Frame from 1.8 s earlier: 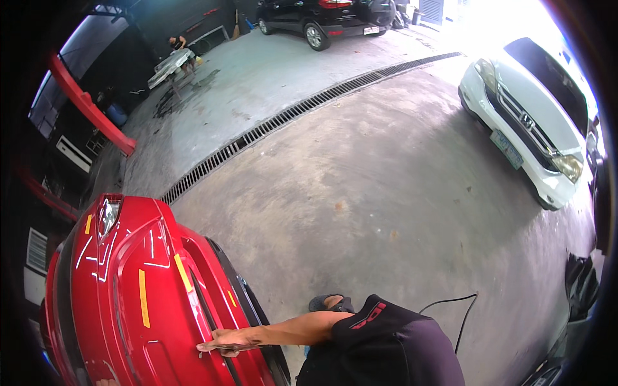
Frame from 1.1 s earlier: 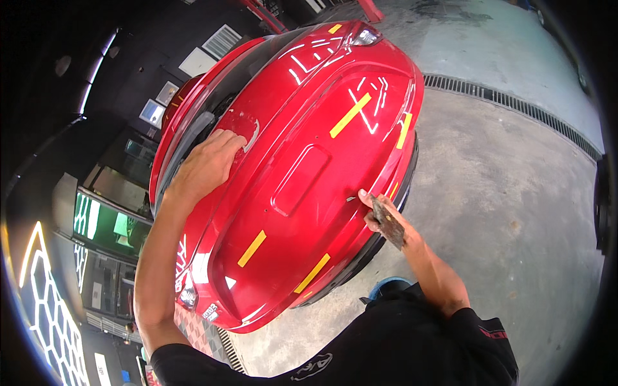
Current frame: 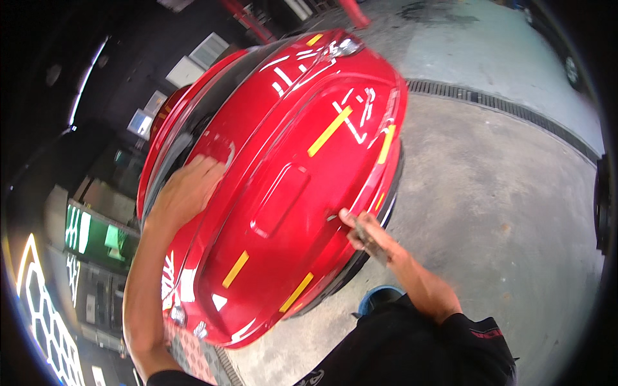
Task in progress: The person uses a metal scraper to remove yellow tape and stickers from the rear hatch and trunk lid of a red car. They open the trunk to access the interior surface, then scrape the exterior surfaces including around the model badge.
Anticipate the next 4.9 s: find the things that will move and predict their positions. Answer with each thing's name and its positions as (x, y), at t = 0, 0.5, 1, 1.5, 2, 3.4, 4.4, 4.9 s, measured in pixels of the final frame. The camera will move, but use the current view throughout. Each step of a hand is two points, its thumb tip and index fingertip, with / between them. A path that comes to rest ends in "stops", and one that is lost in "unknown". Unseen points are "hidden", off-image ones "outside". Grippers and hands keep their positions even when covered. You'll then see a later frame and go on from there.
left hand: (213, 180)/(219, 170) (217, 174)/(221, 167) (221, 174)/(220, 170) (215, 172)/(218, 166) (219, 169)/(220, 166) (224, 162)/(222, 157) (218, 164)/(221, 157) (224, 162)/(223, 154)
right hand: (344, 209)/(367, 232) (344, 207)/(367, 229) (343, 208)/(365, 227) (344, 209)/(361, 226) (345, 207)/(364, 228) (347, 207)/(362, 224) (350, 204)/(357, 226) (350, 205)/(356, 226)

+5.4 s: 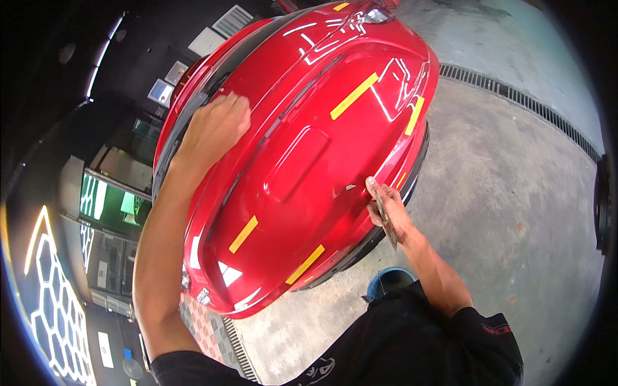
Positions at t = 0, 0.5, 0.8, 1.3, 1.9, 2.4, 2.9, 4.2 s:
left hand: (241, 114)/(241, 108) (244, 108)/(244, 102) (242, 111)/(241, 106) (241, 107)/(239, 104) (242, 99)/(240, 95) (240, 101)/(240, 95) (245, 100)/(242, 98) (307, 294)/(306, 298)

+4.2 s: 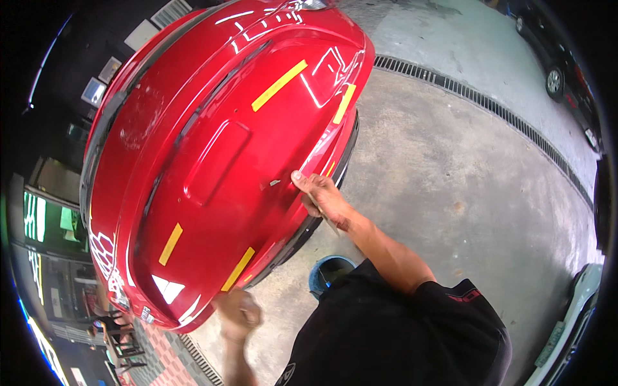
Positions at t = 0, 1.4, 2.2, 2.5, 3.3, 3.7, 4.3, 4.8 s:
flat metal scraper: (323, 212) (335, 216) (298, 295) (272, 345) (249, 365) (217, 352) (165, 328) (160, 329)
red car rear hatch: (214, 157) (178, 209) (170, 234) (170, 234) (164, 221) (157, 238) (149, 276) (151, 282)
left hand: (247, 297)/(247, 301) (243, 292)/(243, 284) (311, 306)/(317, 295) (275, 349)/(275, 340) (251, 371)/(247, 361) (213, 355)/(208, 347) (160, 327)/(159, 320) (157, 329)/(156, 321)
right hand: (295, 171)/(309, 198) (283, 191)/(292, 189) (288, 285)/(301, 286) (235, 329)/(234, 324) (190, 291)/(198, 289) (188, 287)/(197, 281) (160, 315)/(161, 300) (160, 320)/(159, 309)

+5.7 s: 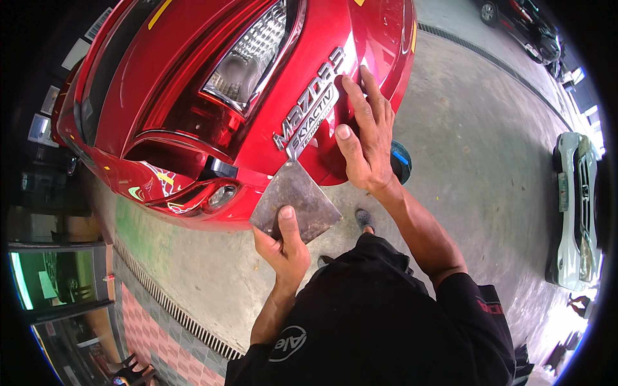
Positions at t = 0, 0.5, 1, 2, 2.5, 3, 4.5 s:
flat metal scraper: (295, 204) (297, 204) (298, 203) (303, 195) (304, 190) (304, 194) (313, 181)
left hand: (284, 209)/(274, 194) (286, 208)/(274, 196) (289, 209)/(277, 196) (292, 200)/(277, 191) (304, 200)/(313, 193) (306, 206)/(313, 198) (308, 195)/(291, 182)
right hand: (337, 129)/(348, 80) (381, 120)/(365, 80) (383, 124)/(364, 82) (398, 112)/(363, 88) (391, 117)/(360, 91) (358, 140)/(359, 96) (328, 169)/(342, 85)

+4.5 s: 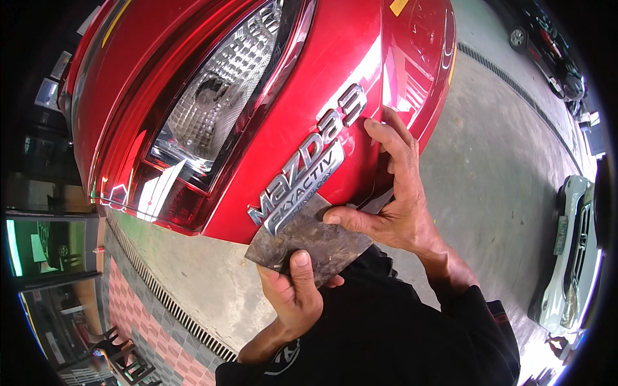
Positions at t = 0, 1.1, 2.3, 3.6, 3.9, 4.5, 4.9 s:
flat metal scraper: (307, 239) (341, 206) (305, 300) (270, 302) (264, 303) (263, 289) (257, 283)
red car rear hatch: (290, 106) (293, 92) (340, 87) (340, 87) (340, 87) (314, 103) (303, 100)
chrome Skyactiv badge: (304, 189) (316, 198) (389, 207) (438, 180) (493, 221) (481, 200) (474, 201)
left hand: (299, 253)/(282, 225) (339, 235)/(330, 220) (274, 282)/(290, 272) (245, 313)/(222, 275) (240, 313)/(219, 274) (242, 293)/(220, 264) (239, 287)/(216, 256)
right hand: (327, 224)/(364, 124) (329, 234)/(342, 142) (369, 187)/(380, 177) (410, 161)/(424, 149) (483, 196)/(493, 177) (448, 176)/(446, 159) (440, 174)/(439, 153)

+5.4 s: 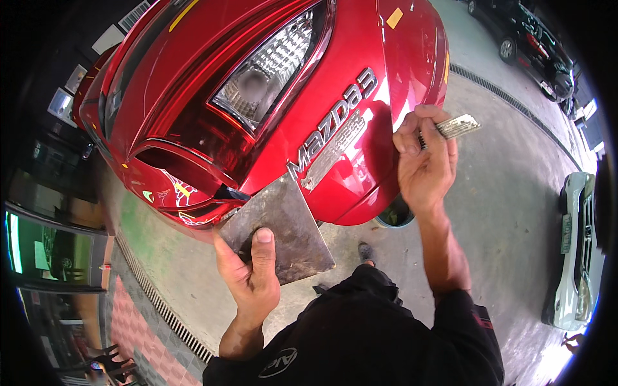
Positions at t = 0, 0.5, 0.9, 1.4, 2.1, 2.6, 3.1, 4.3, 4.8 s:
flat metal scraper: (276, 231) (273, 227) (274, 223) (276, 219) (291, 211) (292, 208) (297, 205) (299, 204) (305, 205)
chrome Skyactiv badge: (451, 129) (453, 142) (447, 140) (450, 141) (458, 135) (455, 137) (458, 148) (459, 146) (453, 151)
left hand: (265, 233)/(249, 209) (259, 230)/(243, 204) (259, 223)/(243, 200) (263, 219)/(248, 195) (278, 225)/(268, 202) (279, 218)/(275, 201) (285, 213)/(279, 193) (285, 211)/(279, 196) (292, 211)/(287, 195)
right hand: (430, 125)/(423, 109) (440, 134)/(433, 115) (434, 133)/(427, 115) (435, 133)/(426, 115) (440, 126)/(431, 111) (440, 130)/(432, 115) (451, 135)/(442, 122) (447, 132)/(441, 116) (443, 137)/(438, 121)

